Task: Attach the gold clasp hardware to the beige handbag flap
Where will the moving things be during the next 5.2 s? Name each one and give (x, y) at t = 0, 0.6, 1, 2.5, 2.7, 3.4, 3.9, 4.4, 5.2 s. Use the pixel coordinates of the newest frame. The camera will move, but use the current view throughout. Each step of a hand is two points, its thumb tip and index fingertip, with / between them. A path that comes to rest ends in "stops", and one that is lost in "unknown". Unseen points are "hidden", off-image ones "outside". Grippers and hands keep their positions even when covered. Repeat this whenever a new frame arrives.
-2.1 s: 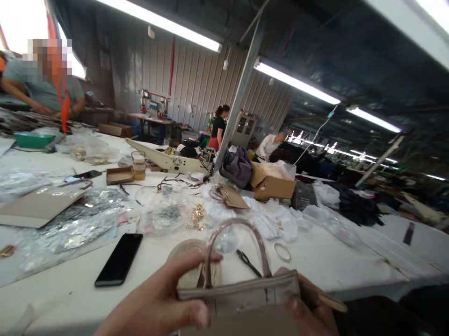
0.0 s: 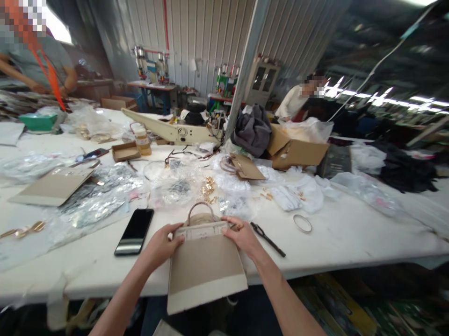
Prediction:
beige handbag panel with handle: (206, 265) (210, 231) (210, 251) (209, 246) (207, 242) (204, 231) (211, 265) (211, 264) (207, 266)

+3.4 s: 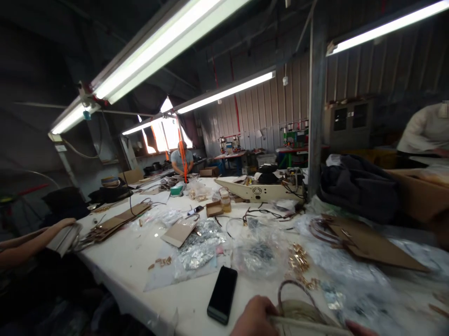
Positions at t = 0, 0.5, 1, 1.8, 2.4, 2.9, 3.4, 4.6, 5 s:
beige handbag panel with handle: (309, 327) outside outside outside outside outside outside outside outside
small silver clasp backing plate: hidden hidden hidden hidden hidden hidden (386, 315) outside outside
left hand: outside/(274, 312) (274, 327)/(282, 321) (273, 329)/(280, 319) (275, 324)/(281, 317) (274, 331)/(280, 318) (274, 329)/(280, 319) (274, 325)/(281, 318) (300, 317)/(285, 296) (312, 326)/(299, 308)

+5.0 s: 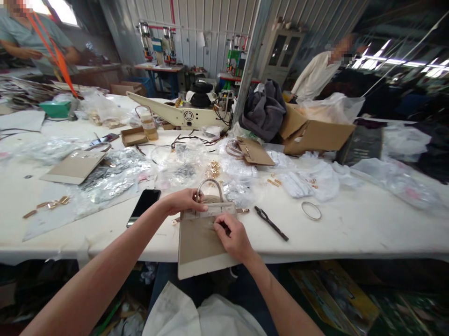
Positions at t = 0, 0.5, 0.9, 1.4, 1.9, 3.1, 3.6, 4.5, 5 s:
beige handbag panel with handle: (205, 240) (202, 222) (208, 213) (209, 240) (209, 240) hidden hidden (210, 238) (208, 243)
dark metal hand tool: (271, 223) (271, 223) (271, 223) (271, 223) (271, 223) hidden hidden (274, 222) (208, 209)
small silver clasp backing plate: (216, 221) (217, 219) (218, 218) (219, 216) (210, 213) hidden hidden (208, 214) (210, 216)
left hand: (206, 209)/(202, 202) (204, 216)/(206, 209) (199, 218)/(204, 214) (202, 218)/(207, 216) (203, 218)/(208, 215) unknown

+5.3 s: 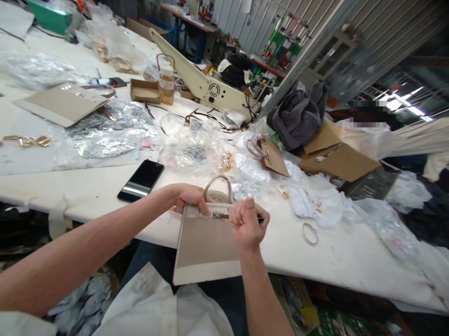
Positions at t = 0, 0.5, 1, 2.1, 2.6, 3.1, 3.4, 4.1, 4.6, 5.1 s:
dark metal hand tool: (239, 217) (232, 214) (246, 219) (234, 220) (242, 215) (226, 210) (234, 224) (216, 216) (223, 223) (209, 234)
right hand: (250, 198)/(246, 223) (242, 195)/(239, 219) (260, 196)/(253, 220) (257, 186)/(254, 212) (255, 175)/(253, 201) (245, 176)/(245, 202) (262, 205)/(251, 226) (241, 174)/(241, 200) (244, 173)/(244, 200) (237, 197)/(234, 221)

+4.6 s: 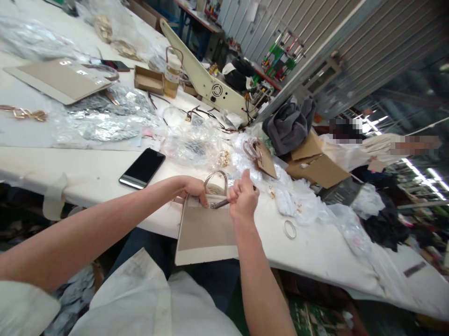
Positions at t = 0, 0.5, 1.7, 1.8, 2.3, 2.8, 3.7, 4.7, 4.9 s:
beige handbag panel with handle: (207, 231) (204, 231) (203, 229) (201, 231) (212, 229) (219, 228) (215, 267) (200, 229) (196, 230)
dark metal hand tool: (233, 198) (226, 201) (211, 187) (214, 195) (280, 217) (311, 224) stops
small silver clasp backing plate: (213, 205) (213, 206) (212, 204) (212, 205) (216, 204) (221, 203) (217, 228) (206, 202) (203, 202)
left hand: (207, 207)/(211, 205) (207, 207)/(211, 205) (208, 207)/(213, 204) (206, 207)/(212, 205) (210, 208)/(213, 206) (218, 209)/(214, 207) (207, 227)/(199, 228) (193, 193)/(189, 193) (192, 192)/(187, 193)
right hand: (244, 165)/(241, 190) (238, 184)/(232, 207) (231, 171)/(230, 196) (234, 184)/(229, 207) (273, 185)/(275, 204) (255, 199)/(249, 192) (242, 226)/(231, 223) (229, 206)/(229, 198) (224, 205)/(226, 196)

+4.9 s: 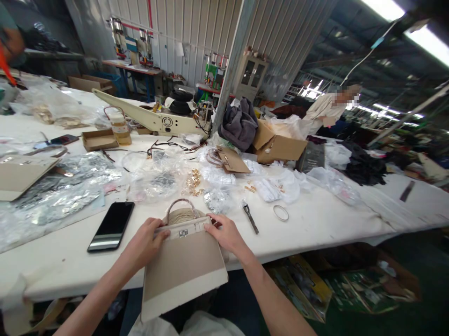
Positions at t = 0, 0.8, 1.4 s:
left hand: (167, 229)/(165, 230) (166, 231)/(163, 228) (159, 238)/(165, 229)

